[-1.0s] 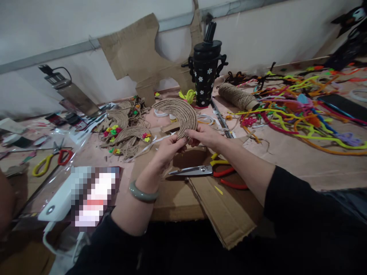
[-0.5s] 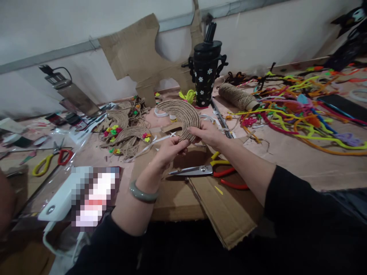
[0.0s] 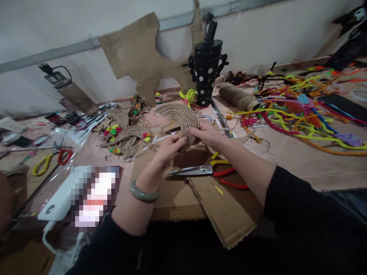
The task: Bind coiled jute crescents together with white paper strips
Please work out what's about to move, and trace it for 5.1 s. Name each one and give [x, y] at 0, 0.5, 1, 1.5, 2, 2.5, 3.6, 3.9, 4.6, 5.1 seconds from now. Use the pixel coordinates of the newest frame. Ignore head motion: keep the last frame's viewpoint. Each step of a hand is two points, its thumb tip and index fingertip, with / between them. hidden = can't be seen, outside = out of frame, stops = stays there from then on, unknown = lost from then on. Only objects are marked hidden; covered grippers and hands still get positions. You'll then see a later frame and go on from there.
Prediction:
coiled jute crescent: [186, 117] [186, 122] [186, 126] [185, 129] stops

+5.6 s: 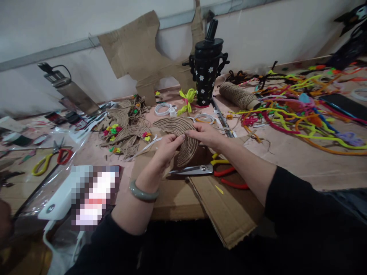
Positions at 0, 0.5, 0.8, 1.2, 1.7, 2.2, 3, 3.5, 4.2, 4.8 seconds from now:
coiled jute crescent: [186, 131] [187, 132] [187, 132] [188, 135] [188, 135] [189, 136] [189, 137] [191, 140] stops

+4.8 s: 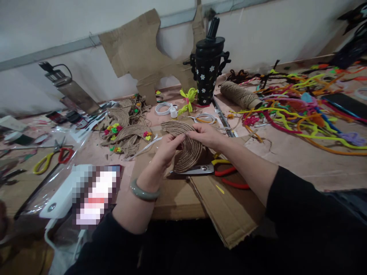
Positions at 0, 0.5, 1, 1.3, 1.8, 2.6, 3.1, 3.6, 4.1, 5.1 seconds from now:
coiled jute crescent: [192, 142] [191, 142] [192, 143] [192, 143] [192, 144] [193, 149] [195, 152] [195, 153] [196, 154] [195, 151]
left hand: [187, 135]/[187, 139] [187, 134]/[186, 140] [185, 135]/[184, 141] [185, 132]/[183, 140] [183, 131]/[182, 138] [180, 129]/[180, 134] [183, 132]/[183, 136] [179, 130]/[179, 133] [178, 129]/[178, 133] [181, 130]/[180, 138]

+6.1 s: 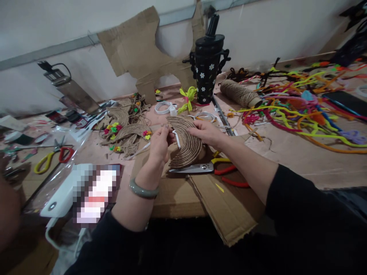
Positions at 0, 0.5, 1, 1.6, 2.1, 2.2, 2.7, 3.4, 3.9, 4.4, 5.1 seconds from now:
coiled jute crescent: [192, 144] [191, 143] [191, 142] [184, 133] [185, 132] [185, 132] [185, 130] [184, 127] [185, 126] [187, 127] [189, 127]
white paper strip: [149, 144] [151, 142] [152, 141] [151, 142] [152, 141] [152, 141] [153, 141] [155, 140] stops
left hand: [168, 123]/[171, 132] [181, 127]/[178, 137] [185, 130]/[184, 135] [182, 128]/[180, 134] [185, 130]/[183, 136] [185, 130]/[182, 136] [186, 132]/[185, 136] [190, 134]/[188, 139] [191, 136]/[187, 141] [193, 137]/[187, 144] [194, 139]/[186, 146]

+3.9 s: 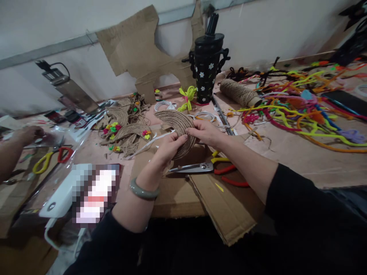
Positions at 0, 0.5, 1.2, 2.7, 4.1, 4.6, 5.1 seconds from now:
coiled jute crescent: [185, 126] [187, 127] [188, 127] [193, 143] [195, 148] stops

